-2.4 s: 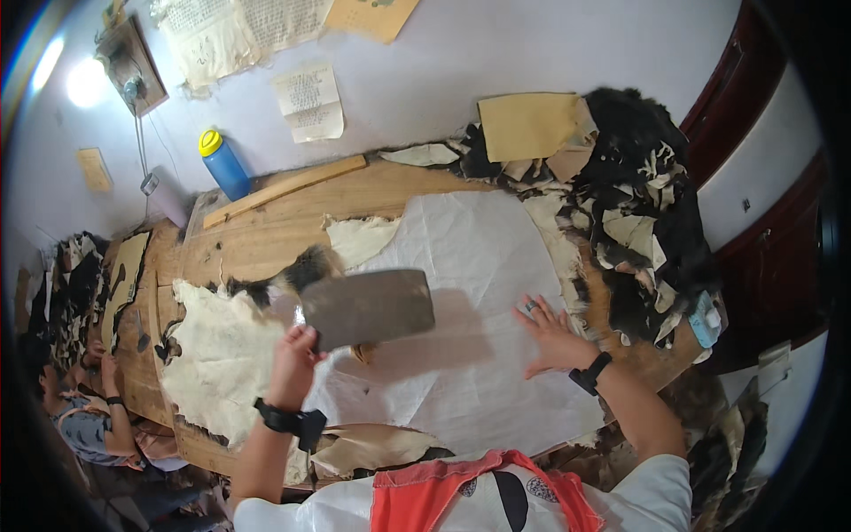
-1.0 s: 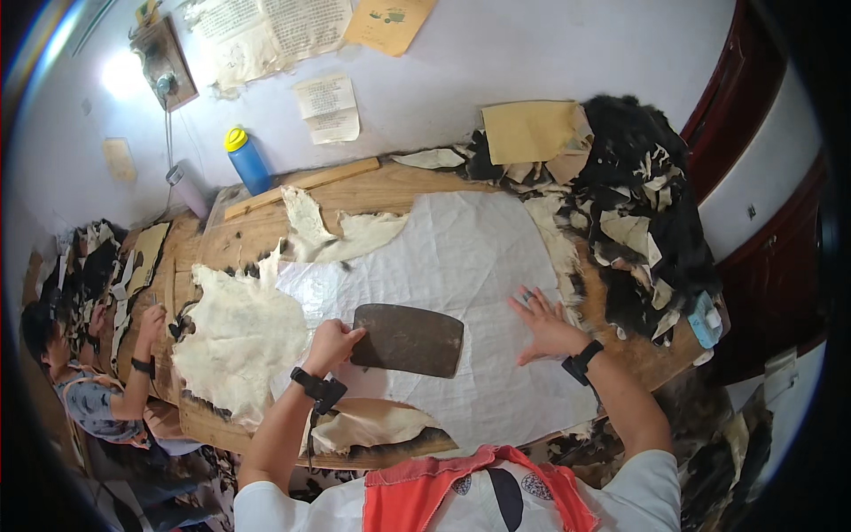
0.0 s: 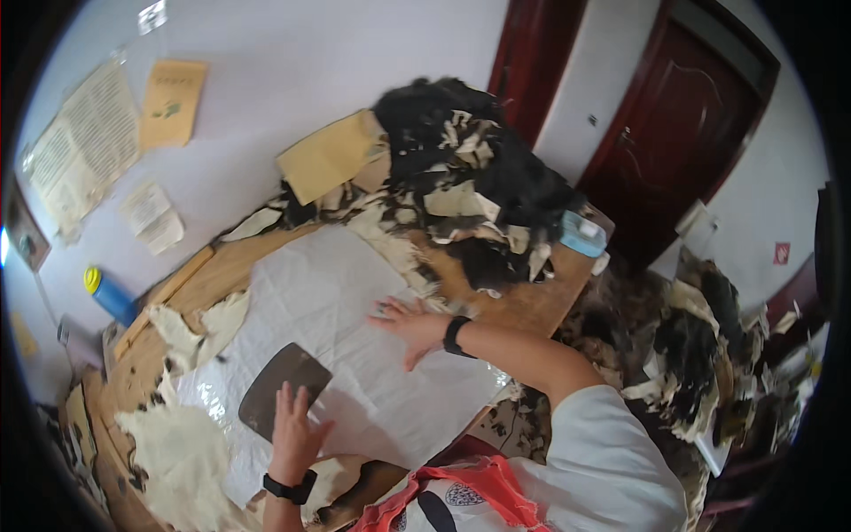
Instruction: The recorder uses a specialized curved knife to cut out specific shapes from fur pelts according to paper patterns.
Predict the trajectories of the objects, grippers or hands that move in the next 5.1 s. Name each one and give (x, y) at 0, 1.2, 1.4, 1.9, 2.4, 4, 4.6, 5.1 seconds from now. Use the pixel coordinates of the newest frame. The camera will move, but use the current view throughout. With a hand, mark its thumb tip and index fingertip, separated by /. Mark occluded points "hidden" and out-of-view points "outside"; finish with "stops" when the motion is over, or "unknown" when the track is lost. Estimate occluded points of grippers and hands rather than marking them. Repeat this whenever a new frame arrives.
bunch of black and tan fur scraps: (485, 239) (470, 201) (467, 217) (468, 208) stops
left hand: (326, 427)/(297, 393) (366, 448)/(336, 391) (367, 447)/(336, 389) (371, 449)/(339, 393) (378, 444)/(346, 387) (381, 441)/(340, 388) (379, 426)/(339, 382) (387, 325)/(363, 300)
right hand: (413, 369)/(374, 314) (506, 176)/(503, 169) (509, 188)/(505, 177) (423, 245)/(418, 240) (383, 232)/(388, 227) (492, 180)/(493, 173) (449, 264)/(444, 260) (490, 256)/(479, 255)

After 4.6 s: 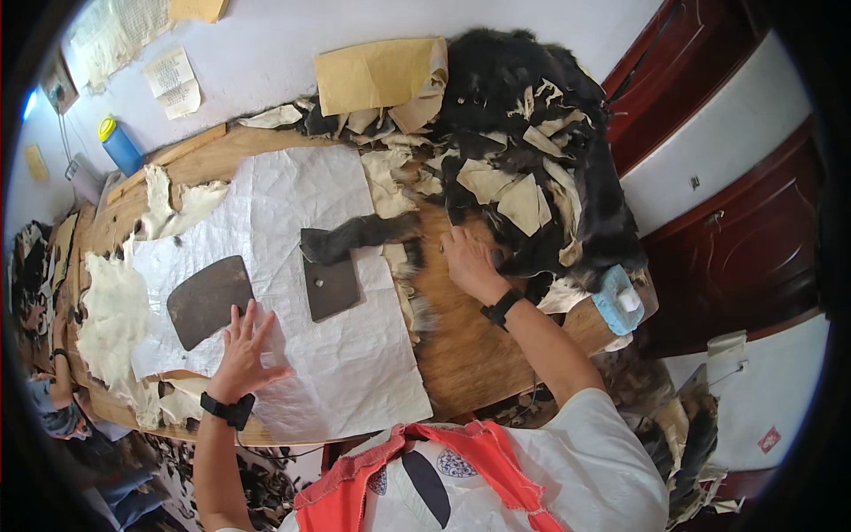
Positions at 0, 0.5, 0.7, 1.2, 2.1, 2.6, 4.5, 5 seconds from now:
dark fur strip with tan backing: (356, 237) (366, 229) (379, 228) (254, 225) stops
curved steel fur knife: hidden (479, 276) (530, 343) (496, 307) (372, 331) (384, 339) (346, 221) (329, 228)
grey fur edge trimming: hidden hidden hidden hidden (410, 308) (410, 306) (460, 236) (465, 191)
left hand: (285, 377)/(270, 315) (343, 284)/(330, 245) (344, 253)/(335, 230) (389, 294)/(386, 278) (393, 328)/(390, 328) (406, 337)/(402, 331) (372, 229)/(368, 230) (350, 229)/(349, 237)
right hand: (452, 250)/(450, 243) (486, 276)/(475, 266) (548, 288)/(518, 284) (503, 271)/(474, 276) (408, 339)/(416, 343) (409, 336)/(413, 344) (509, 241)/(507, 256) (403, 246)/(405, 222)

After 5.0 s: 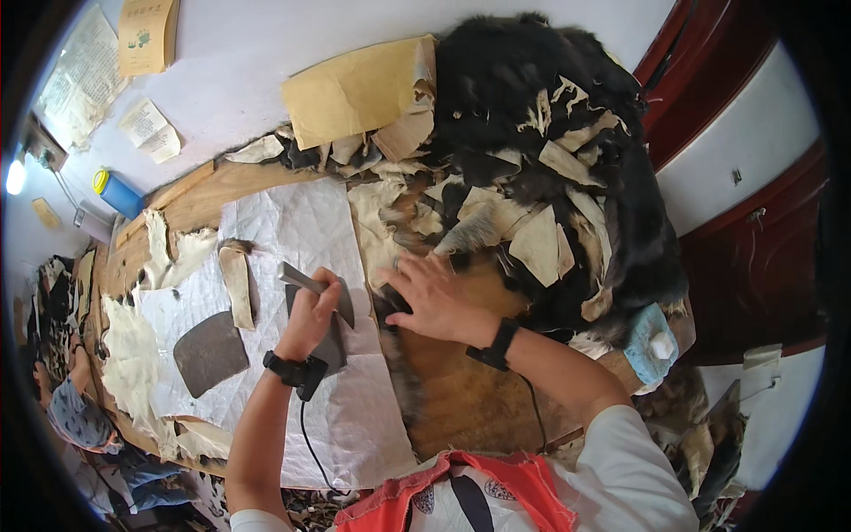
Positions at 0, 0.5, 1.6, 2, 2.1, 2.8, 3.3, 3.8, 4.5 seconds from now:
curved steel fur knife: (314, 285) (323, 286) (384, 254) (396, 249) (393, 251) (413, 237) (395, 246) (414, 249) (420, 227)
thin ragged fur trimming: hidden hidden (411, 360) (416, 359) (414, 359) (424, 363) (431, 366) (431, 360) (214, 495)
left hand: (337, 284)/(337, 292) (346, 286)/(346, 293) (371, 299)/(365, 303) (375, 297)/(368, 299) (374, 296)/(368, 301) (391, 289)/(387, 287) (403, 289)/(398, 285) (394, 286)/(390, 288) (263, 484)/(225, 472)
right hand: (395, 302)/(395, 275) (426, 344)/(427, 325) (373, 272)/(365, 270) (381, 273)/(373, 272) (382, 273)/(374, 272) (391, 268)/(388, 269) (381, 267)/(379, 269) (403, 274)/(397, 275) (413, 252)/(405, 243)

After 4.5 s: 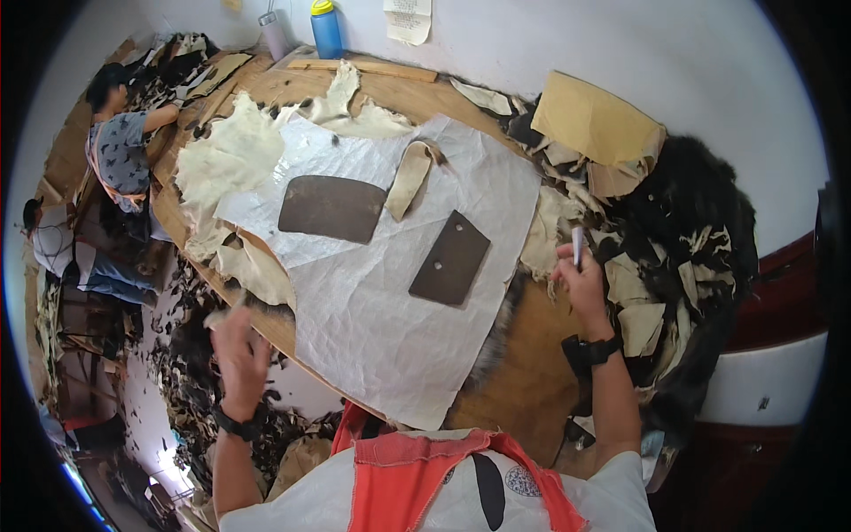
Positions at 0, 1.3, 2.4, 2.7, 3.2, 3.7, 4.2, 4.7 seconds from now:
metal plate with two holes: (449, 259) (455, 247) (490, 240) stops
curved steel fur knife: (578, 250) (448, 279) (539, 271) (569, 293) (383, 162) (281, 9) (261, 106) (257, 109)
large cream-backed fur pelt: (233, 162) (233, 162) (233, 162) (233, 162) (233, 162) (257, 176) (239, 181) (250, 183)
left hand: (274, 344)/(250, 308) (331, 274)/(337, 237) (295, 239)/(291, 200) (299, 249)/(297, 206) (237, 171)/(238, 173) (237, 128)/(235, 126) stops
right hand: (561, 263)/(559, 253) (447, 296)/(467, 264) (523, 276)/(536, 287) (564, 300)/(575, 305) (383, 138)/(377, 145) (275, 1)/(270, 8) (254, 103)/(249, 108) (244, 117)/(251, 122)

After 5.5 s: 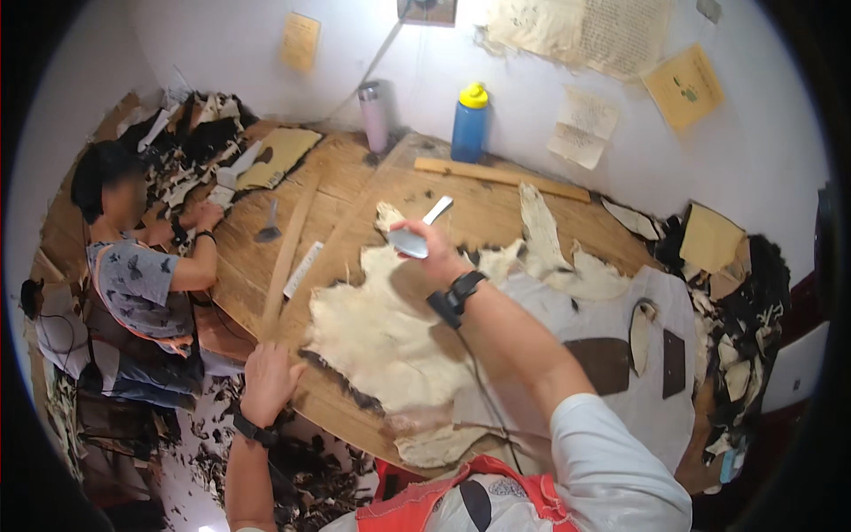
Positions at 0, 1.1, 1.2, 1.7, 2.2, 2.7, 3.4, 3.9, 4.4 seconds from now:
curved steel fur knife: (420, 230) (376, 258) (374, 256) (359, 259) (394, 268) (441, 289) (510, 318) (517, 325) (683, 344)
large cream-backed fur pelt: (392, 332) (416, 343) (414, 344) (418, 341) (422, 339) (423, 333) (452, 318) (436, 322) (443, 324)
left hand: (302, 368)/(290, 354) (357, 299)/(351, 286) (355, 298)/(348, 286) (348, 290)/(347, 289) (343, 284)/(335, 287) (329, 283)/(324, 286) (302, 286)/(298, 290) (303, 294)/(296, 293) (407, 286)/(404, 254)
right hand: (410, 226)/(393, 231) (369, 280)/(364, 289) (367, 279)/(363, 286) (354, 278)/(354, 283) (385, 289)/(381, 292) (436, 310)/(434, 313) (499, 337)/(495, 337) (504, 342)/(498, 343) (671, 355)/(672, 349)

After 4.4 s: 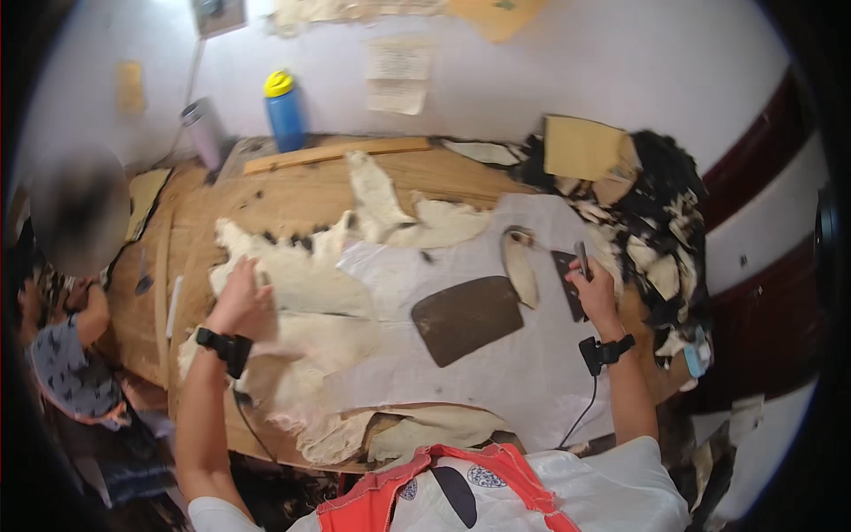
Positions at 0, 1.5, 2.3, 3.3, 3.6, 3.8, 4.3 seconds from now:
curved steel fur knife: (582, 262) (453, 324) (458, 298) (597, 383) (582, 395) (588, 403) (602, 331)
white pattern sheet with orange back: (512, 343) (512, 343) (480, 329) (504, 261) (509, 269) stops
large cream-backed fur pelt: (303, 317) (451, 353) (451, 353) (451, 353) (451, 353) (451, 353) (485, 353)
left hand: (267, 290)/(255, 260) (308, 374)/(298, 333) (351, 358)/(347, 326) (354, 229)/(362, 227) (509, 357)/(504, 328) (555, 390)/(556, 356) (587, 399)/(584, 376)
right hand: (572, 277)/(571, 271) (463, 342)/(455, 320) (458, 313)/(459, 295) (588, 393)/(596, 396) (575, 412)/(581, 409) (591, 411)/(593, 405) (598, 336)/(584, 340)

